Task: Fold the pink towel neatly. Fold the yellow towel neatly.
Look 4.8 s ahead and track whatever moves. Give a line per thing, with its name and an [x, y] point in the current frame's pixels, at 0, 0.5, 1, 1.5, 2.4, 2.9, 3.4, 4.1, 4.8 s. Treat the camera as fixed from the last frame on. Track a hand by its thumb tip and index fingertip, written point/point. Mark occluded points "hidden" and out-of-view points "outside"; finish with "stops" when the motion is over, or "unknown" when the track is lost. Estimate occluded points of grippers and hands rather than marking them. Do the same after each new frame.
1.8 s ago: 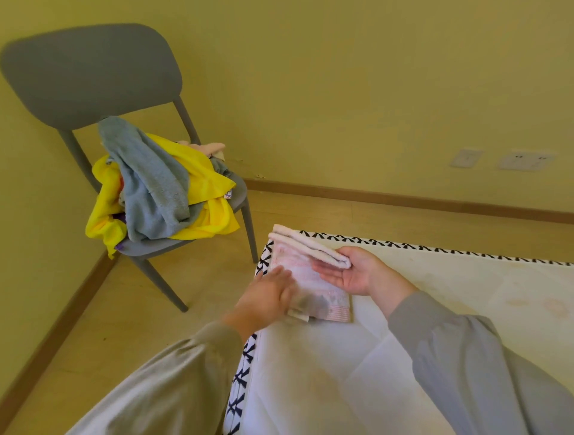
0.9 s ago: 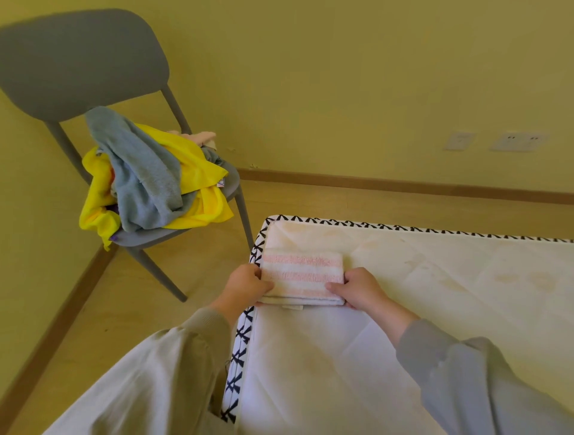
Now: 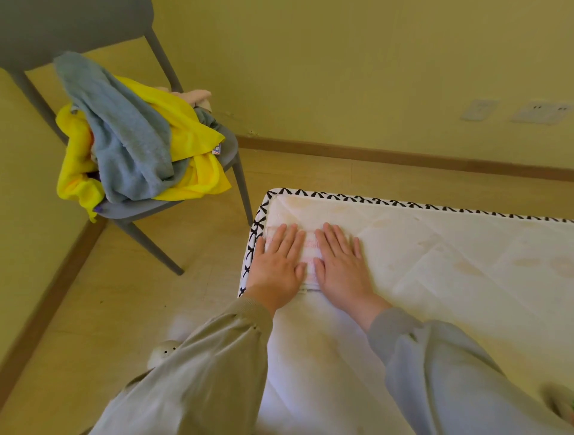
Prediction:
pink and white striped towel: [309, 257] [310, 259] [312, 259] [360, 255] [429, 242] [445, 233] [415, 281] stops
blue-gray towel: [128, 136] [128, 136] [128, 136] [128, 136] [128, 136] [128, 136] [128, 136] [124, 124] [126, 122]
left hand: [302, 257]/[300, 226] [298, 260]/[289, 227] [285, 251]/[276, 214] [334, 272]/[326, 271] [344, 245]/[345, 231] [321, 264]/[316, 231] [280, 233]/[273, 202] [116, 169]/[84, 133] [103, 153]/[99, 160]
right hand: [318, 258]/[320, 233] [320, 258]/[331, 228] [334, 252]/[335, 250] [379, 218]/[374, 230] [445, 239]/[441, 227] [387, 245]/[402, 220] [313, 219]/[317, 201] [152, 150]/[164, 125] [139, 142]/[136, 144]

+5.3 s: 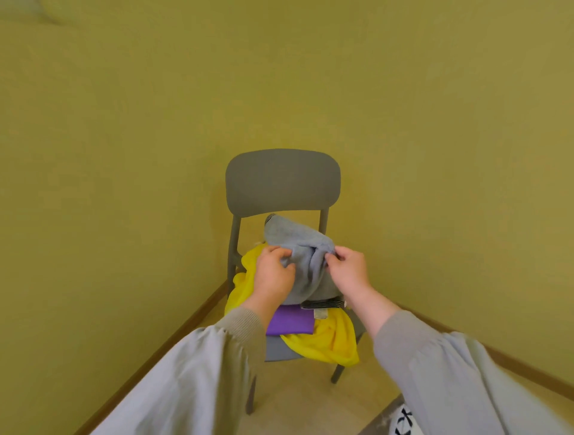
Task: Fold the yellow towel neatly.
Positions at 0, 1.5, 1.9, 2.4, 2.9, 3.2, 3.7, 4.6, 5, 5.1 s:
yellow towel: hidden [335, 242] [340, 257] [385, 308] [465, 422] outside outside outside outside outside
blue-gray towel: [305, 260] [289, 287] [277, 288] [275, 283] stops
left hand: [290, 263]/[288, 253] [280, 282]/[275, 259] [307, 277]/[300, 250] [403, 296]/[377, 256] [462, 336]/[473, 348] outside/[528, 431] outside outside outside outside
right hand: [327, 257]/[325, 264] [374, 223]/[369, 225] [380, 202]/[373, 207] [422, 243]/[424, 252] [514, 336]/[539, 363] [543, 393]/outside outside outside outside outside

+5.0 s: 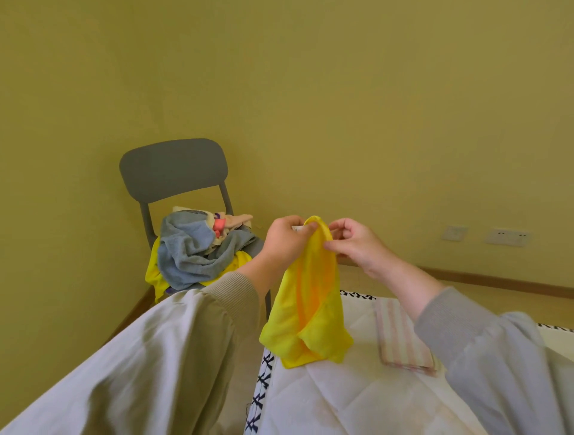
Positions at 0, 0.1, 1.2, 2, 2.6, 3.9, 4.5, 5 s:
yellow towel: [307, 296] [304, 295] [321, 287] [323, 324] [322, 340] [321, 362] stops
left hand: [314, 222]/[308, 236] [309, 215]/[302, 230] [274, 207]/[281, 208] [262, 249]/[265, 251] [265, 273]/[268, 278] [265, 393]/[268, 401] [286, 400]/[289, 392] [279, 400]/[277, 405]
right hand: [323, 247]/[325, 233] [329, 260]/[326, 254] [382, 218]/[381, 220] [378, 254]/[374, 249] [370, 279]/[359, 280] [388, 398]/[390, 404] [384, 376]/[394, 383] [385, 388]/[404, 404]

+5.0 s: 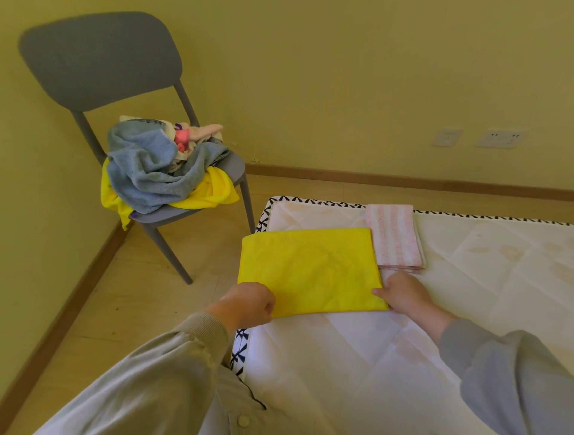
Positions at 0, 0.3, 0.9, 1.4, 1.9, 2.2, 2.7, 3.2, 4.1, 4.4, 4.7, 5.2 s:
yellow towel: [312, 272] [311, 272] [306, 273] [308, 276] [307, 275] [308, 275] [312, 275] [315, 273] [310, 244] [318, 228] [300, 211] [326, 234]
left hand: [268, 308]/[265, 312] [250, 288]/[240, 278] [238, 278]/[238, 284] [245, 239]/[250, 243] [242, 236]/[241, 234] [288, 257]/[292, 238] [296, 260]/[290, 235] [297, 252]/[291, 232] [318, 183]/[309, 192] [302, 141]/[287, 163] [266, 119]/[251, 146] [265, 146]/[260, 152]
right hand: [373, 287]/[392, 299] [367, 283]/[385, 292] [372, 280]/[373, 265] [285, 253]/[292, 232] [284, 254]/[291, 229] [300, 249]/[306, 233] [340, 240]/[340, 223] [336, 221]/[336, 221] [321, 193]/[336, 201] [319, 183]/[347, 182] [355, 180]/[379, 184] [367, 161]/[354, 170]

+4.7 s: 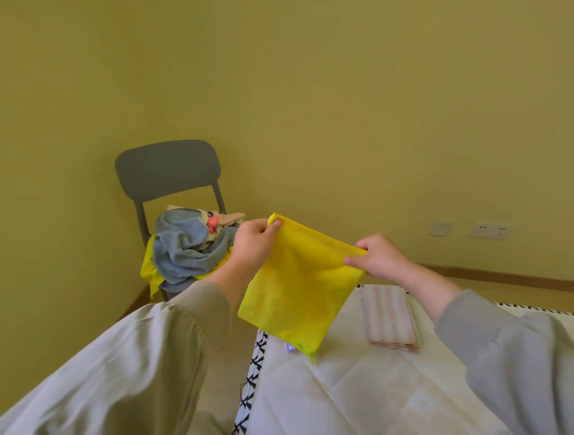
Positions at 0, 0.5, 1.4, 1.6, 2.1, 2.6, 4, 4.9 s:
yellow towel: [300, 283] [320, 302] [307, 335] [305, 321] [303, 321] [303, 326] stops
left hand: [278, 218]/[268, 235] [277, 235]/[273, 238] [271, 277]/[273, 278] [271, 259]/[274, 262] [273, 305]/[273, 303] [266, 347]/[274, 338] [263, 340]/[271, 336] [249, 377]/[264, 368]
right hand: [343, 261]/[359, 264] [348, 247]/[339, 253] [338, 283]/[335, 282] [333, 264]/[330, 267] [337, 311]/[335, 305] [338, 352]/[335, 341] [345, 334]/[339, 332] [347, 346]/[340, 356]

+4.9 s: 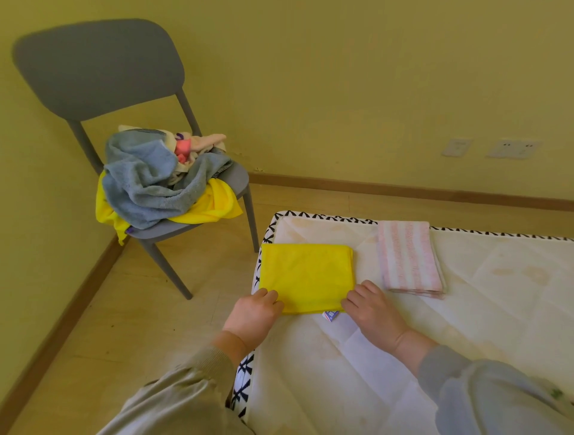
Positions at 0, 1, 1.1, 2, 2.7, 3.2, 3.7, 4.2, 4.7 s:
yellow towel: [307, 277] [304, 282] [304, 282] [311, 282] [313, 280] [322, 280] [313, 279] [323, 288] [315, 293]
left hand: [247, 335]/[264, 327] [294, 297]/[289, 266] [292, 289]/[287, 262] [295, 270]/[282, 244] [289, 266]/[278, 233] [309, 255]/[308, 249] [317, 241]/[302, 247] [295, 246]/[297, 249] [279, 259]/[284, 262]
right hand: [361, 298]/[353, 308] [317, 270]/[324, 246] [318, 265]/[328, 243] [329, 268]/[338, 246] [329, 259]/[331, 256] [325, 255]/[343, 252] [338, 275]/[343, 262] [353, 270]/[342, 265] [338, 264]/[345, 270]

